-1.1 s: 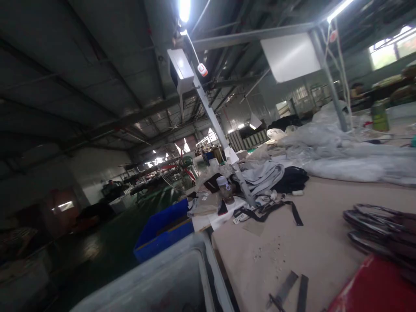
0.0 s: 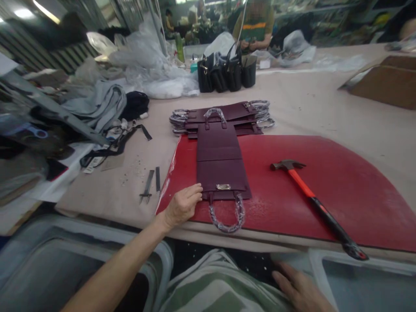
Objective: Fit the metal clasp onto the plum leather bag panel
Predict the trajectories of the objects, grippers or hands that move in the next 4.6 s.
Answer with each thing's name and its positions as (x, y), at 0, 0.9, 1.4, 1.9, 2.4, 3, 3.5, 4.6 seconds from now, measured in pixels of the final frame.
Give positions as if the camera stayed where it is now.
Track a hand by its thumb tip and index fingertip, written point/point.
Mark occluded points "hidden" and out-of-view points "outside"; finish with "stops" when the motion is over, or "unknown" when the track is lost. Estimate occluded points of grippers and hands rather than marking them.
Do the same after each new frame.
plum leather bag panel: (220, 160) (219, 169) stops
pronged metal punch: (148, 185) (148, 185) (148, 185) (147, 180) (140, 180) (183, 202) (187, 204) (192, 205)
metal clasp with plum strap: (223, 186) (223, 201) stops
left hand: (199, 195)/(205, 196) (201, 217)/(207, 214) (201, 214)/(206, 214) (148, 186)/(141, 188) (151, 185)/(146, 187) (195, 203)/(195, 199) (200, 203)/(200, 199) (202, 204)/(204, 199)

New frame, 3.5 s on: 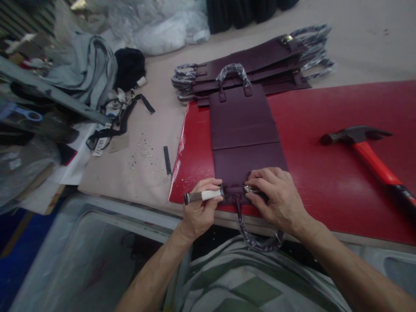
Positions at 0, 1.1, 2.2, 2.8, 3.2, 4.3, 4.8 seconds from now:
red and black claw hammer: (385, 175) (385, 175) (374, 183) hidden hidden (350, 185) (350, 185)
pronged metal punch: (204, 196) (211, 198) (226, 188) hidden hidden (210, 190) (199, 178)
left hand: (220, 194)/(220, 190) (223, 195)/(226, 190) (228, 193)/(234, 190) (228, 193)/(234, 192) (229, 193)/(234, 192) (224, 195)/(227, 190) (220, 182)/(218, 176)
right hand: (249, 190)/(247, 186) (249, 189)/(247, 186) (379, 198)/(391, 208) unknown

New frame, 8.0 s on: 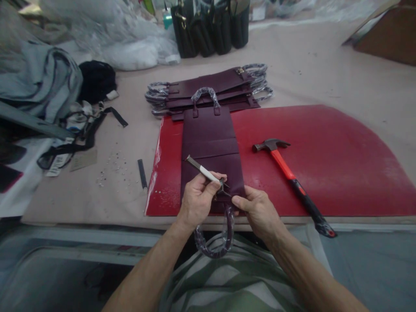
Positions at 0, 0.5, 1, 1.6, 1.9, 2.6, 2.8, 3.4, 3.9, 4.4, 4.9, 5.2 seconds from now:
red and black claw hammer: (291, 179) (291, 179) (291, 179) (291, 179) (291, 179) (291, 179) (291, 179) (288, 188) (402, 210) (328, 189) (295, 179) (297, 181)
pronged metal punch: (205, 172) (202, 175) (207, 176) (213, 170) (215, 175) (223, 185) (225, 189) (232, 191) (230, 190) (235, 191) (233, 191) (228, 188)
left hand: (220, 179)/(222, 177) (220, 182)/(221, 179) (222, 185)/(223, 180) (223, 179)/(226, 176) (224, 185)/(227, 181) (226, 191)/(230, 188) (227, 193)/(231, 191) (230, 196)/(235, 192) (230, 196)/(235, 193) (231, 196)/(235, 194) (231, 196)/(235, 192) (229, 191)/(232, 188)
right hand: (230, 198)/(230, 198) (229, 197)/(227, 193) (230, 197)/(229, 194) (232, 204)/(236, 171) (233, 205)/(240, 168) (242, 212)/(238, 189) (259, 213)/(252, 201) (288, 196)/(290, 192) (369, 213)/(357, 225) unknown

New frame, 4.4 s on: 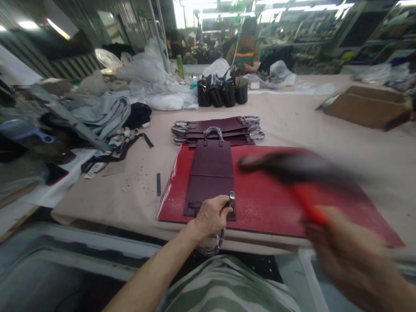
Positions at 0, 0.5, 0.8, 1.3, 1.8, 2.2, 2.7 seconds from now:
red and black claw hammer: (297, 203) (281, 201) stops
pronged metal punch: (231, 198) (230, 198) (227, 194) (142, 176) (143, 189) stops
left hand: (229, 208)/(232, 206) (228, 207)/(232, 204) (227, 202)/(230, 200) (148, 181)/(145, 186) (194, 204)/(194, 200) (199, 206)/(202, 206) (190, 209)/(200, 209)

